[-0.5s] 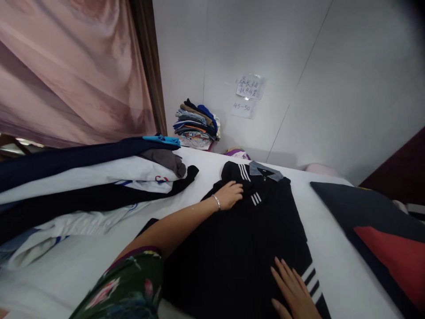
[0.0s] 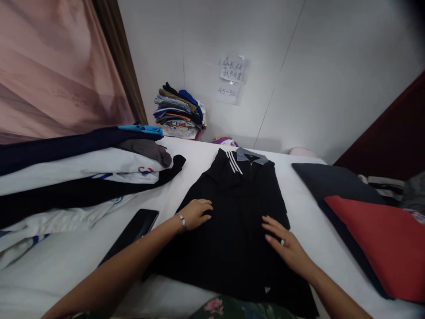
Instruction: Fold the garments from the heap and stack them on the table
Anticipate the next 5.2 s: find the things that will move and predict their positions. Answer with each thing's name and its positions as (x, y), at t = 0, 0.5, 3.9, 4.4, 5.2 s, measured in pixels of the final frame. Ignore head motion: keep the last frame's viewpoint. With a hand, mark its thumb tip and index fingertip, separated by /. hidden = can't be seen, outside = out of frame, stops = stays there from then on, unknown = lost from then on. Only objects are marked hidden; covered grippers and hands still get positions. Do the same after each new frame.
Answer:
black polo shirt with grey collar and white stripes: (234, 222) (230, 222) hidden hidden (247, 221)
left hand: (210, 217)/(214, 211) (175, 230)/(174, 217) unknown
right hand: (268, 237)/(260, 225) (250, 197)/(245, 189) unknown

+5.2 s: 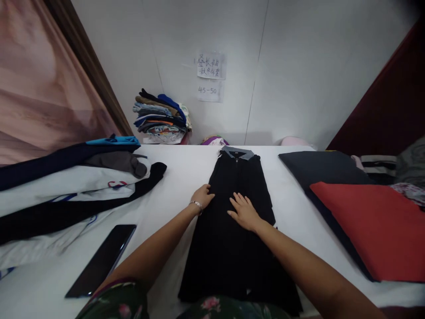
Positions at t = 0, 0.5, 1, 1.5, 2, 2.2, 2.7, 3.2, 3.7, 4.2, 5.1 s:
black polo shirt with grey collar and white stripes: (234, 222) (240, 225) (194, 235) (193, 233) (211, 230) (210, 226) (215, 226) (216, 226) (217, 226) (222, 227) (220, 232)
left hand: (215, 196)/(212, 187) (216, 236)/(214, 225) (159, 231)/(164, 224) (151, 232)/(158, 225) (173, 200)/(176, 198) (175, 198)/(181, 194) (183, 204)/(194, 190) (188, 202)/(197, 191) (193, 193)/(192, 193) (185, 192)/(188, 189) (156, 202)/(153, 202)
right hand: (229, 212)/(229, 201) (266, 194)/(266, 193) (235, 233)/(235, 230) (263, 179)/(265, 180) (310, 254)/(316, 257) (328, 253)/(327, 251) (273, 182)/(264, 175) (276, 189)/(274, 189) (280, 189)/(275, 186) (278, 190)/(278, 189) (279, 190)/(279, 189)

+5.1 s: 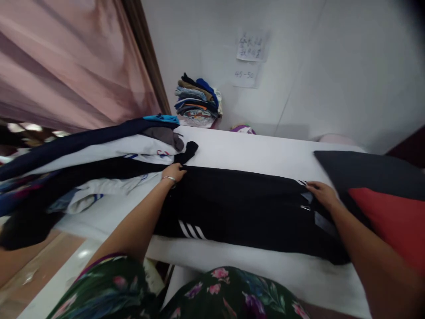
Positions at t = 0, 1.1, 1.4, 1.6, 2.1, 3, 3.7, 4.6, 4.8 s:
left hand: (188, 172)/(186, 172) (204, 181)/(197, 172) (205, 181)/(200, 172) (205, 181)/(200, 172) (210, 206)/(210, 192) (196, 188)/(198, 188) (192, 189)/(199, 184) (201, 176)/(200, 176) (201, 177)/(200, 177)
right hand: (307, 186)/(306, 185) (291, 183)/(293, 177) (282, 181)/(284, 174) (270, 193)/(271, 183) (259, 208)/(259, 195) (256, 199)/(252, 193) (253, 201)/(248, 193) (266, 181)/(265, 182) (267, 187)/(264, 186)

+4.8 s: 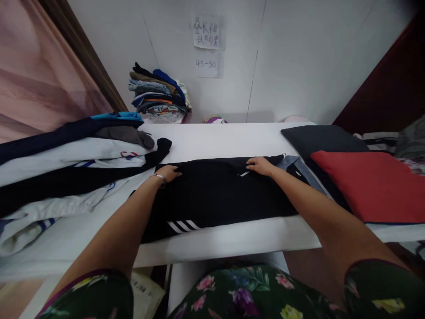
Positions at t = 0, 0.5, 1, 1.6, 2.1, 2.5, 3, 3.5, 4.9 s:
black polo shirt with grey collar and white stripes: (220, 191) (221, 191) (222, 191) (221, 191) (219, 192) (222, 193) (224, 195) (229, 193) (220, 191)
left hand: (180, 173)/(180, 174) (180, 186)/(183, 178) (177, 178)/(179, 179) (178, 176)/(177, 177) (171, 184)/(177, 183) (167, 195)/(179, 188) (166, 201)/(172, 187) (167, 180)/(161, 177) (165, 174)/(156, 173)
right hand: (248, 168)/(245, 168) (258, 177)/(248, 172) (256, 169)/(251, 169) (255, 176)/(251, 173) (259, 174)/(255, 175) (260, 179)/(255, 180) (244, 197)/(238, 185) (241, 204)/(235, 191) (238, 204)/(233, 190)

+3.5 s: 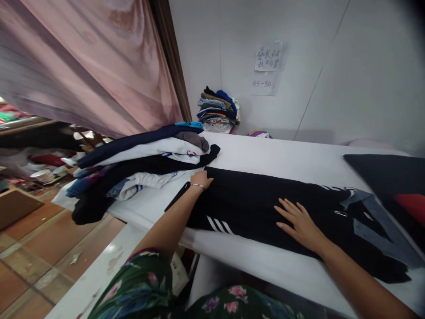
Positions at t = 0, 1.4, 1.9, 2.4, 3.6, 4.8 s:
black polo shirt with grey collar and white stripes: (266, 208) (256, 203) (250, 201) (252, 201) (264, 205) (259, 207)
left hand: (212, 178)/(208, 175) (211, 173)/(204, 171) (211, 172)/(204, 171) (213, 173)/(204, 171) (208, 208)/(216, 203) (213, 173)/(202, 172)
right hand: (278, 224)/(273, 208) (275, 222)/(271, 206) (319, 191)/(327, 184) (317, 193)/(320, 188) (382, 266)/(355, 244) (268, 219)/(265, 203)

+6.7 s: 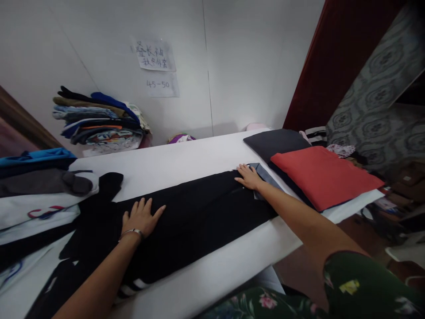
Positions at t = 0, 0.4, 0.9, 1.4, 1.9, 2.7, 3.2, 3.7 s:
left hand: (162, 207)/(150, 199) (163, 206)/(151, 199) (164, 205)/(152, 198) (164, 205)/(151, 199) (163, 206)/(151, 199) (145, 218)/(137, 213) (100, 230)/(83, 240) (111, 230)/(97, 229)
right hand: (235, 178)/(236, 169) (242, 168)/(243, 164) (271, 193)/(267, 189) (254, 210)/(249, 198) (233, 198)/(232, 184) (229, 188)/(229, 179) stops

